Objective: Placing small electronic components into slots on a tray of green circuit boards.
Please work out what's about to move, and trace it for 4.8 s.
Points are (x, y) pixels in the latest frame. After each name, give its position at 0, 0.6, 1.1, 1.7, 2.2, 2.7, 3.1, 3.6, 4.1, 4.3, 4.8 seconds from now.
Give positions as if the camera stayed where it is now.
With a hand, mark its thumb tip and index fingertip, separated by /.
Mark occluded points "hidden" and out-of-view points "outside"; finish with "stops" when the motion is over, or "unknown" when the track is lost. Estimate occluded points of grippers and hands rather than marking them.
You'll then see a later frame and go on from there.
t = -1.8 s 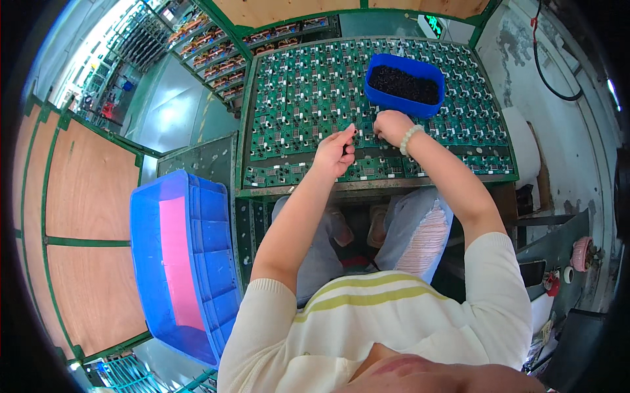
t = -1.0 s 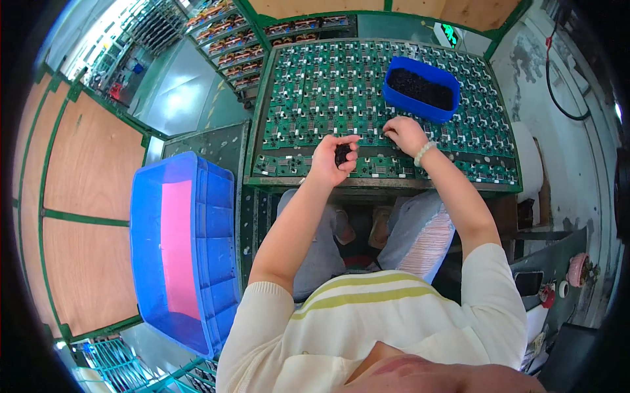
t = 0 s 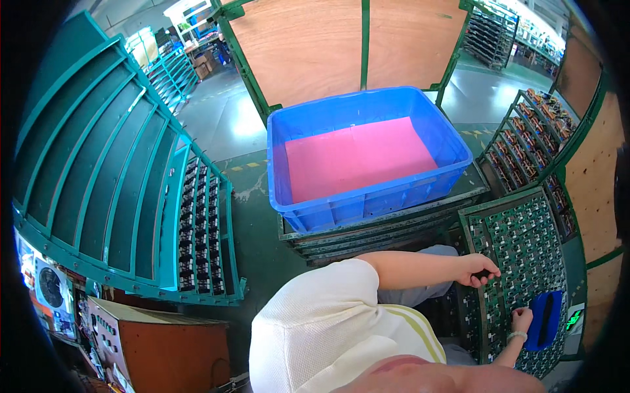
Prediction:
handful of small black components: (481, 274) (474, 275) (469, 294) (498, 319) (500, 319) (499, 324) (502, 323) (503, 321) (512, 319) (513, 320) (516, 308)
left hand: (498, 270)/(498, 275) (490, 273)/(489, 277) (484, 294)/(486, 297) (514, 317)/(506, 327) (512, 320)/(507, 325) (514, 323)/(507, 329) (517, 321)/(512, 330) (516, 323)/(512, 327) (524, 325)/(518, 325) (527, 325)/(520, 325) (525, 311)/(522, 317)
right hand: (517, 314)/(518, 313) (517, 314)/(519, 313) (503, 296)/(503, 293) (519, 341)/(519, 343) (511, 343)/(510, 344) (517, 334)/(516, 335) (522, 338)/(524, 337) (511, 340)/(510, 340) (510, 341)/(511, 340) (520, 330)/(523, 327) (517, 335)/(517, 336)

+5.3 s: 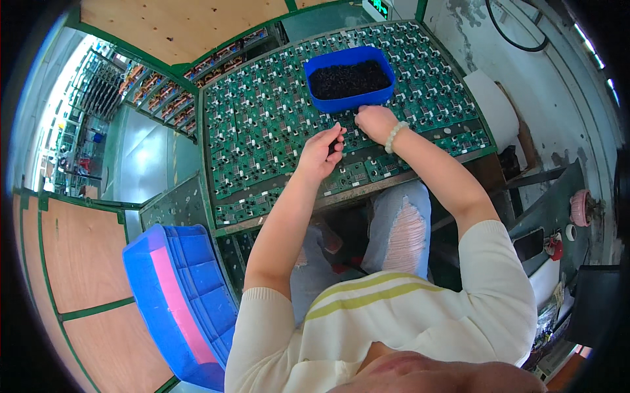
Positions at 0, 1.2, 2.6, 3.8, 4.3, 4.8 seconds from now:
handful of small black components: (333, 146) (346, 152) (365, 150) (335, 147) (338, 154) (332, 168)
small red trinket: (554, 246) (554, 246) (554, 246) (554, 246) (560, 231) (586, 235)
left hand: (337, 124)/(344, 130) (354, 134)/(363, 134) (375, 133)/(382, 133) (350, 129)/(358, 127) (351, 134)/(359, 133) (345, 147)/(352, 144)
right hand: (368, 124)/(367, 123) (411, 125)/(411, 122) (426, 124)/(426, 121) (550, 212)/(552, 203) (557, 234)/(562, 228) (587, 235)/(587, 235)

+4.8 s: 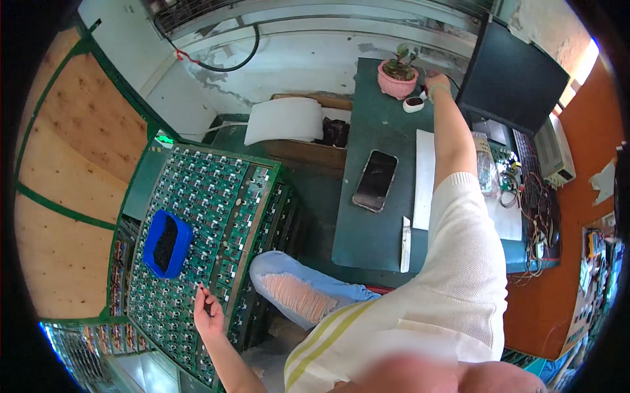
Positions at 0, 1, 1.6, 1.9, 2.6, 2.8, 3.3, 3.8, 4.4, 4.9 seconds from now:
handful of small black components: (208, 308) (210, 314) (217, 337) (220, 318) (213, 291) (213, 292) (215, 290) (218, 281) (220, 292) (221, 298)
small red trinket: (430, 79) (411, 95) stops
left hand: (199, 291)/(201, 284) (200, 295)/(203, 287) (205, 323)/(206, 315) (207, 303)/(211, 300) (204, 280)/(208, 274) (203, 280)/(206, 274) (202, 275)/(210, 274) (203, 269)/(215, 267) (207, 276)/(216, 275) (206, 282)/(214, 279)
right hand: (431, 77)/(433, 76) (236, 373)/(213, 365) outside (206, 309)/(198, 305) (215, 238)/(216, 237) (215, 238)/(216, 236) (211, 248)/(211, 246) (205, 258)/(205, 256) (207, 247)/(209, 243) (205, 256)/(200, 255)

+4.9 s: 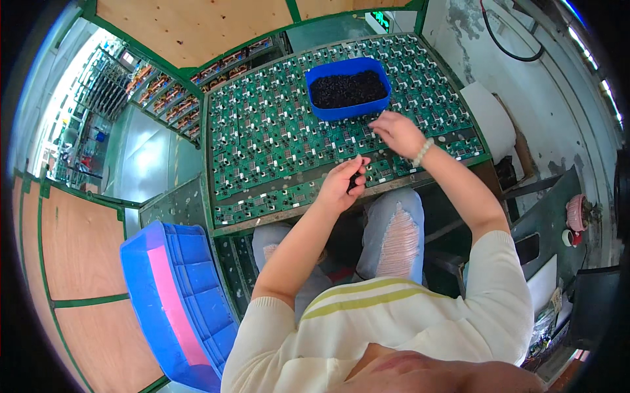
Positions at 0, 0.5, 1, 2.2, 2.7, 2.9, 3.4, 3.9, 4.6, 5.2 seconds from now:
handful of small black components: (353, 181) (353, 193) (347, 209) (343, 214) (324, 198) (302, 191) (287, 193) (285, 195) (287, 188) (289, 189)
left hand: (360, 155)/(368, 162) (359, 172)/(371, 178) (354, 188)/(361, 194) (346, 191)/(355, 195) (321, 173)/(330, 180) (298, 170)/(313, 169) (282, 171)/(294, 174) (282, 173)/(291, 174) (281, 166)/(290, 171) (279, 167)/(292, 174)
right hand: (379, 136)/(375, 130) (384, 149)/(384, 146) (391, 134)/(389, 133) (382, 125)/(384, 124) (332, 181)/(334, 176) (314, 143)/(315, 141) (310, 125)/(314, 128) (311, 129)/(315, 131) (297, 137)/(300, 136) (292, 136)/(292, 131)

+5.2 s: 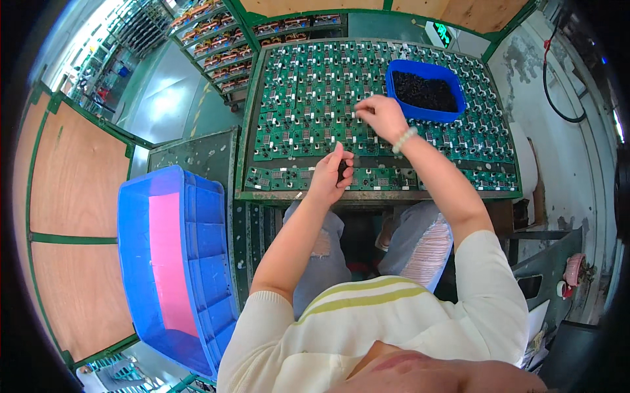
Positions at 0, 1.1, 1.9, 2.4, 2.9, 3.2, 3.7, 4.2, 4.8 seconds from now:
handful of small black components: (343, 170) (334, 168) (333, 178) (336, 182) (337, 184) (333, 184) (333, 185) (343, 192) (336, 205)
left hand: (339, 145)/(349, 156) (334, 148)/(343, 149) (337, 161)/(349, 159) (339, 165)/(352, 164) (338, 166)/(352, 165) (335, 167)/(349, 166) (334, 169)/(348, 166) (350, 168)/(358, 169) (334, 180)/(347, 193)
right hand: (359, 118)/(359, 113) (347, 135)/(346, 132) (377, 117)/(375, 117) (375, 111)/(374, 113) (377, 114)/(373, 114) (371, 112)/(365, 109) (371, 116)/(372, 116) (371, 110)/(371, 111) (349, 188)/(348, 183)

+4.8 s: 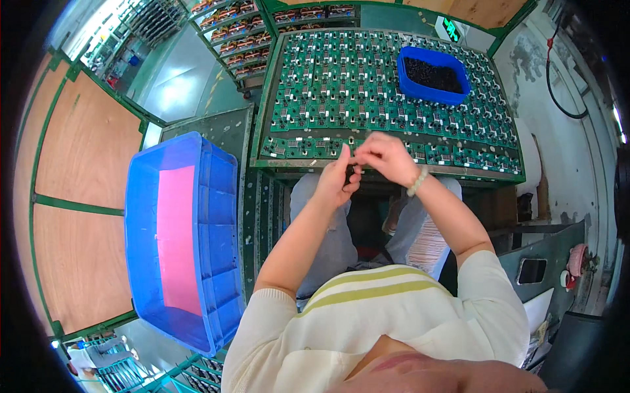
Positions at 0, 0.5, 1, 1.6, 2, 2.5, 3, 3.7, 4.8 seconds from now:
handful of small black components: (348, 174) (322, 192) (329, 196) (366, 207) (382, 192) (385, 181) (405, 158) (361, 170) (328, 236)
left hand: (347, 149)/(359, 163) (327, 175)/(337, 174) (332, 173)/(342, 177) (370, 179)/(377, 190) (390, 173)/(402, 176) (394, 160)/(402, 163) (412, 136)/(421, 145) (368, 148)/(378, 150) (339, 217)/(344, 225)
right hand: (363, 155)/(361, 151) (348, 116)/(348, 117) (347, 117)/(346, 115) (385, 194)/(382, 186) (491, 137)/(494, 135) (489, 155)/(485, 152) (487, 154)/(484, 150) (481, 151)/(479, 147) (382, 217)/(384, 206)

